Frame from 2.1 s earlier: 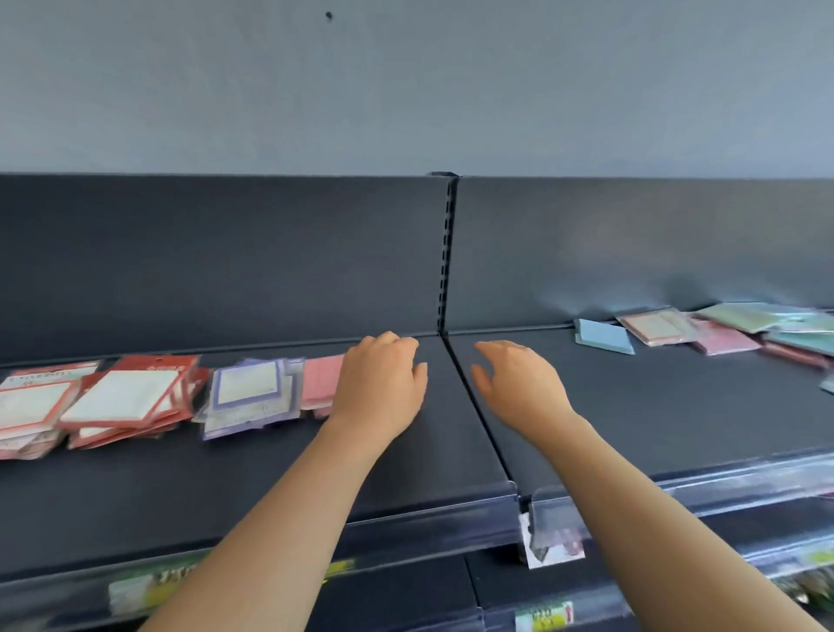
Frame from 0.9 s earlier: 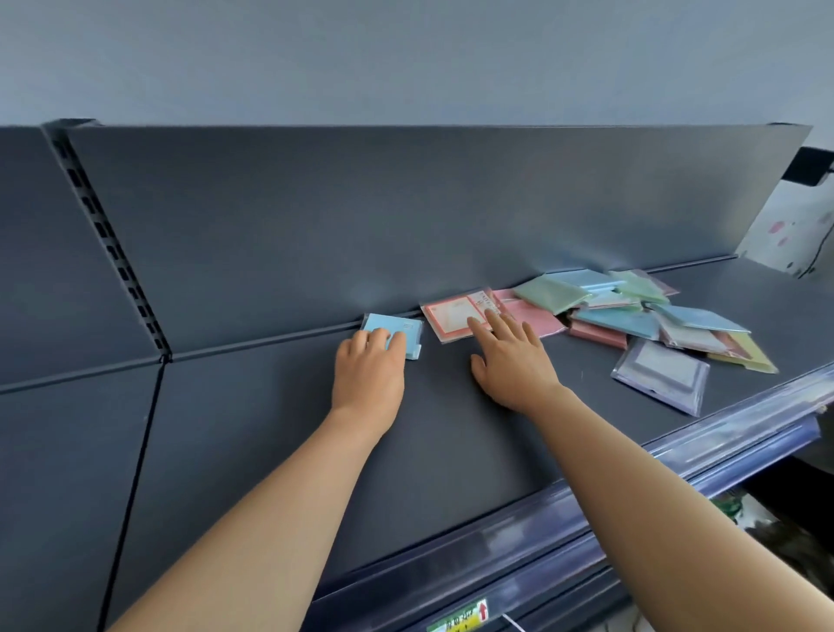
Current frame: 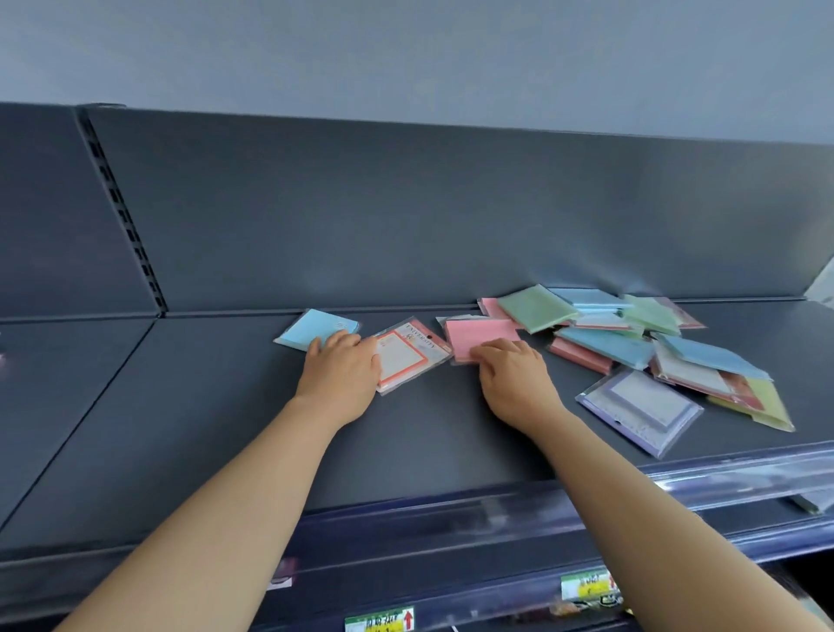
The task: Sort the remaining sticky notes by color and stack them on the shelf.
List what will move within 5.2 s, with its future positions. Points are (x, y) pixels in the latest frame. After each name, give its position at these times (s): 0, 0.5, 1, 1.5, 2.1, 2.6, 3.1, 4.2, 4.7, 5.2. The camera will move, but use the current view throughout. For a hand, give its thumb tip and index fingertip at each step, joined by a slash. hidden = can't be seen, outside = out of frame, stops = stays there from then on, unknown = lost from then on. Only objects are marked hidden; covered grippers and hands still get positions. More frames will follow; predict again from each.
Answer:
orange-bordered white note pack: (405, 354) (391, 374) (368, 358) (274, 344) outside outside outside outside outside outside
pink sticky note pad: (480, 337) (460, 355) (461, 371) (378, 340) (98, 353) outside outside outside stops
left hand: (370, 350)/(369, 357) (400, 379)/(351, 369) (373, 365)/(328, 351) (252, 357)/(242, 334) outside outside outside outside outside outside
right hand: (486, 360)/(471, 353) (470, 357)/(480, 349) (456, 375)/(485, 341) (411, 331)/(398, 306) (144, 343)/(117, 313) outside outside outside outside outside

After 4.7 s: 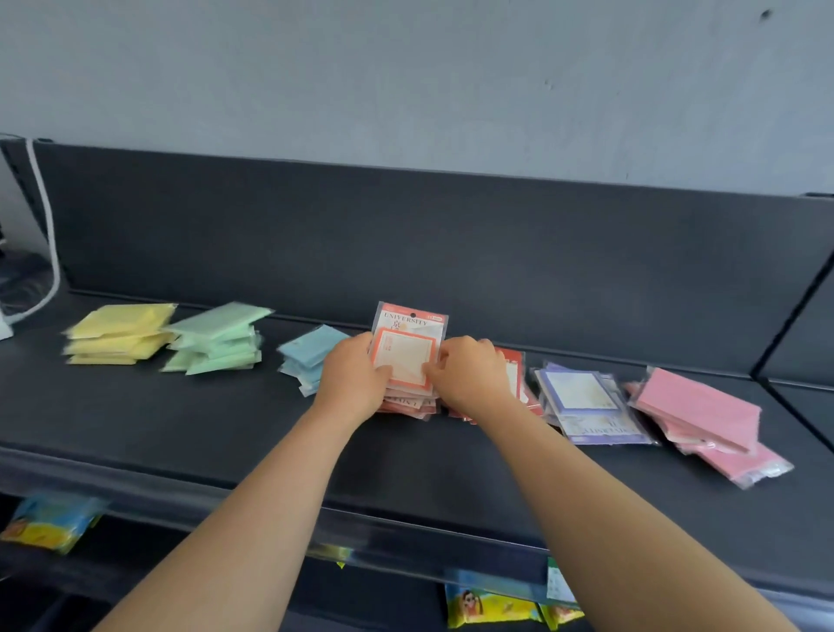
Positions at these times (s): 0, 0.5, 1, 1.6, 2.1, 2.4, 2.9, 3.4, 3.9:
orange-bordered white note pack: (407, 349) (428, 367) (389, 353) stops
left hand: (386, 363)/(387, 343) (422, 343)/(420, 339) (664, 390)/(647, 382) outside outside outside outside outside outside
right hand: (433, 361)/(443, 374) (489, 354)/(490, 354) (727, 407)/(721, 403) outside outside outside outside outside outside

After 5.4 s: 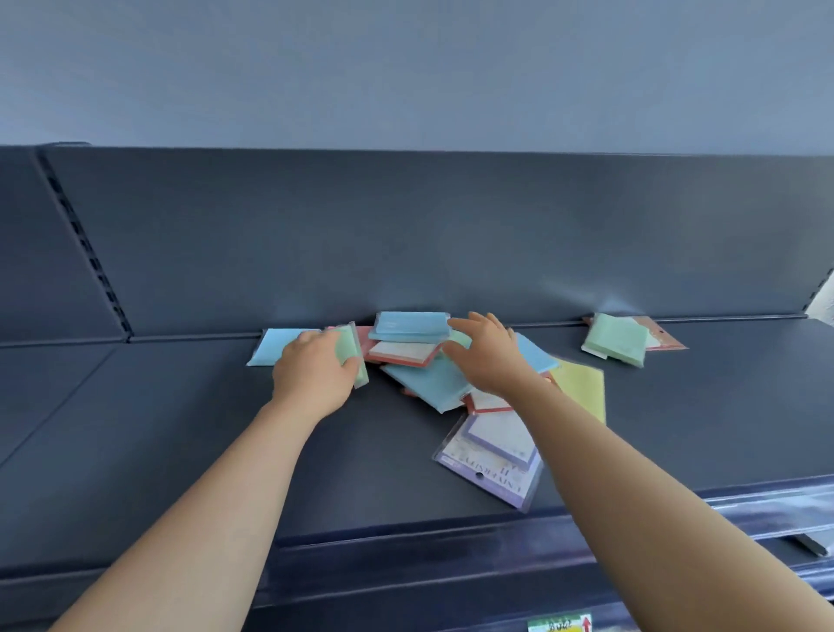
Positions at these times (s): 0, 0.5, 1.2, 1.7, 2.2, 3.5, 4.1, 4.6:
green sticky note pad: (348, 353) (341, 366) (333, 367) stops
blue sticky note pad: (412, 323) (396, 311) (320, 338) (168, 370) outside outside outside outside
blue sticky note pad: (409, 336) (393, 320) (284, 323) (106, 368) outside outside outside outside
left hand: (350, 354)/(334, 334) (329, 331)/(324, 323) (289, 337)/(300, 323) (85, 363)/(107, 363) outside outside outside outside
right hand: (447, 340)/(450, 317) (426, 318)/(429, 325) (347, 342)/(372, 295) (220, 368)/(231, 363) outside outside outside outside

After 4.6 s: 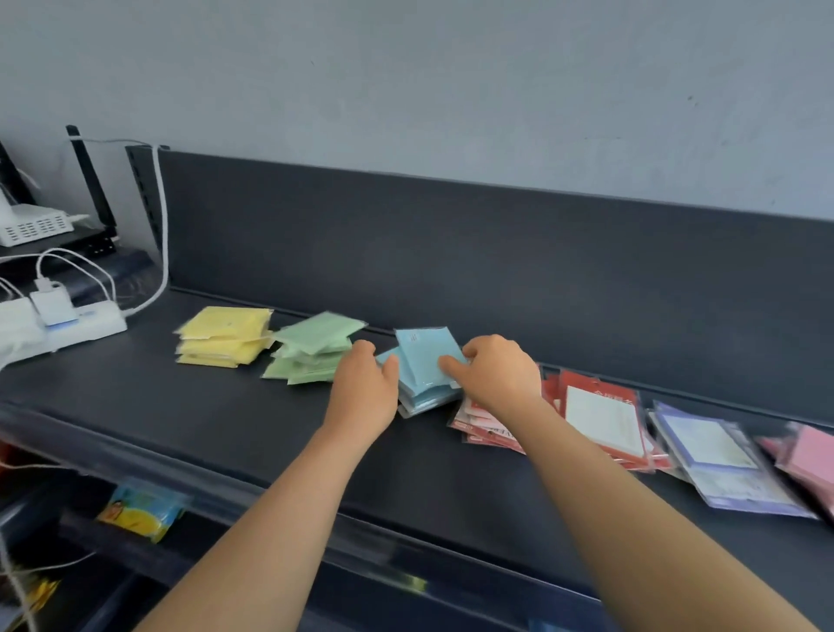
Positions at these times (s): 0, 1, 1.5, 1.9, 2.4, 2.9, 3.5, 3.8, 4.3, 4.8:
small blue sticky note pad: outside outside outside outside outside outside outside outside outside (760, 520)
green sticky note pad: outside outside outside outside outside outside outside outside outside (789, 472)
left hand: (387, 352)/(373, 350) (739, 461)/(721, 463) outside outside outside outside outside outside outside (775, 536)/(727, 484)
right hand: (453, 358)/(476, 374) outside outside outside outside outside outside outside outside outside

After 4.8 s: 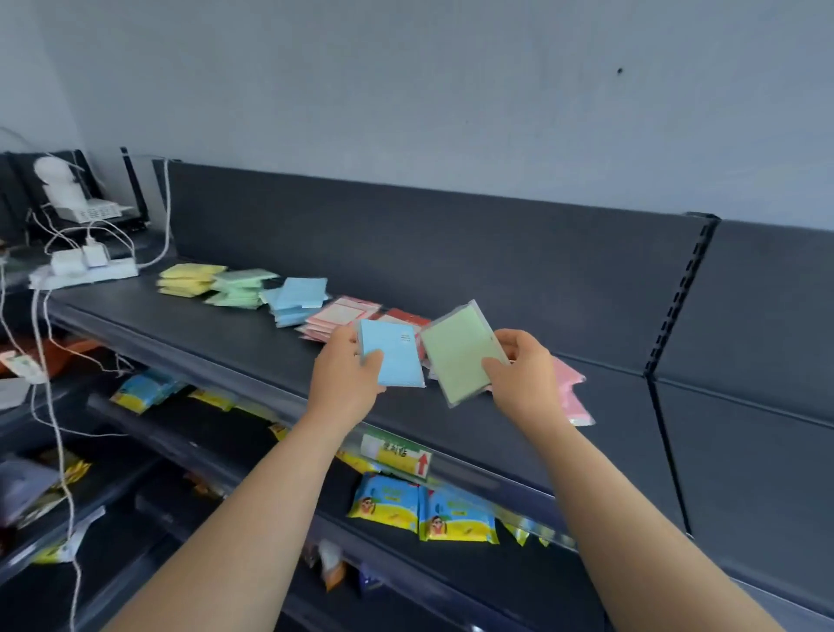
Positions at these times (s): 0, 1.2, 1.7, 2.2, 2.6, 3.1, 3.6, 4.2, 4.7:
small blue sticky note pad: (391, 353) (300, 286) stops
green sticky note pad: (463, 352) (350, 267) (298, 260) (252, 273) (250, 281) (244, 275) stops
left hand: (372, 348)/(365, 327) (285, 276)/(281, 285) (250, 247)/(251, 238) (221, 258)/(220, 252) (221, 266)/(222, 261) (247, 257)/(256, 250) (349, 304)/(361, 299) (582, 414)/(573, 419) (771, 428)/(764, 413)
right hand: (496, 361)/(490, 338) (361, 262)/(364, 251) (303, 255)/(309, 245) (259, 269)/(260, 271) (257, 275)/(260, 277) (275, 262)/(292, 254) (388, 328)/(393, 336) (666, 459)/(687, 452) outside

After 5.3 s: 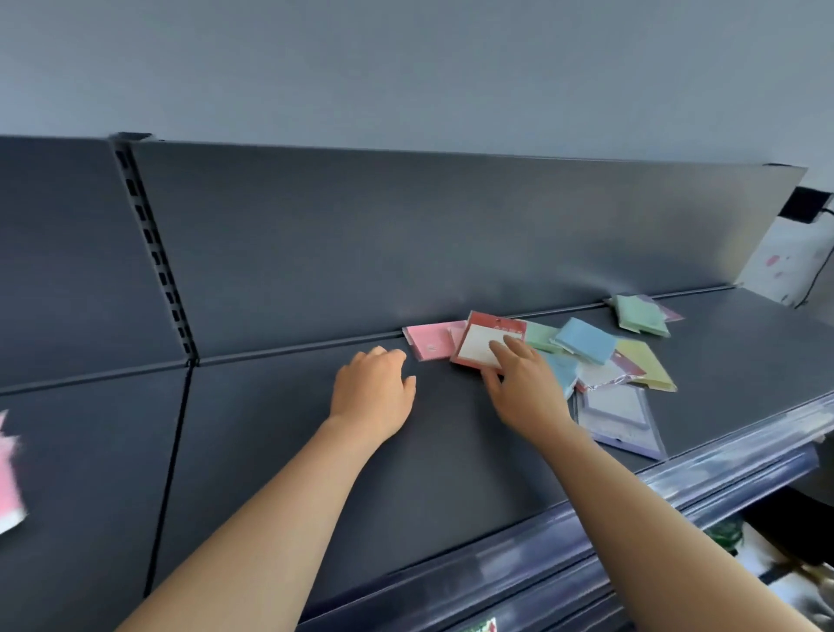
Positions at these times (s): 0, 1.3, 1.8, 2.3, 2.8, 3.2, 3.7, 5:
pink sticky note pad: (433, 340) (398, 361) (347, 337) (249, 380) outside outside outside outside
red-bordered white note pack: (487, 341) (446, 367) (430, 353) (349, 354) (115, 398) (15, 410) outside outside
left hand: (409, 371)/(398, 363) (413, 386)/(368, 366) (333, 366)/(314, 338) (202, 402)/(202, 383) outside outside outside outside
right hand: (490, 369)/(494, 357) (452, 384)/(453, 358) (446, 371)/(448, 324) (377, 358)/(362, 337) (148, 407)/(129, 372) (39, 423)/(34, 353) (5, 379)/(32, 308) outside

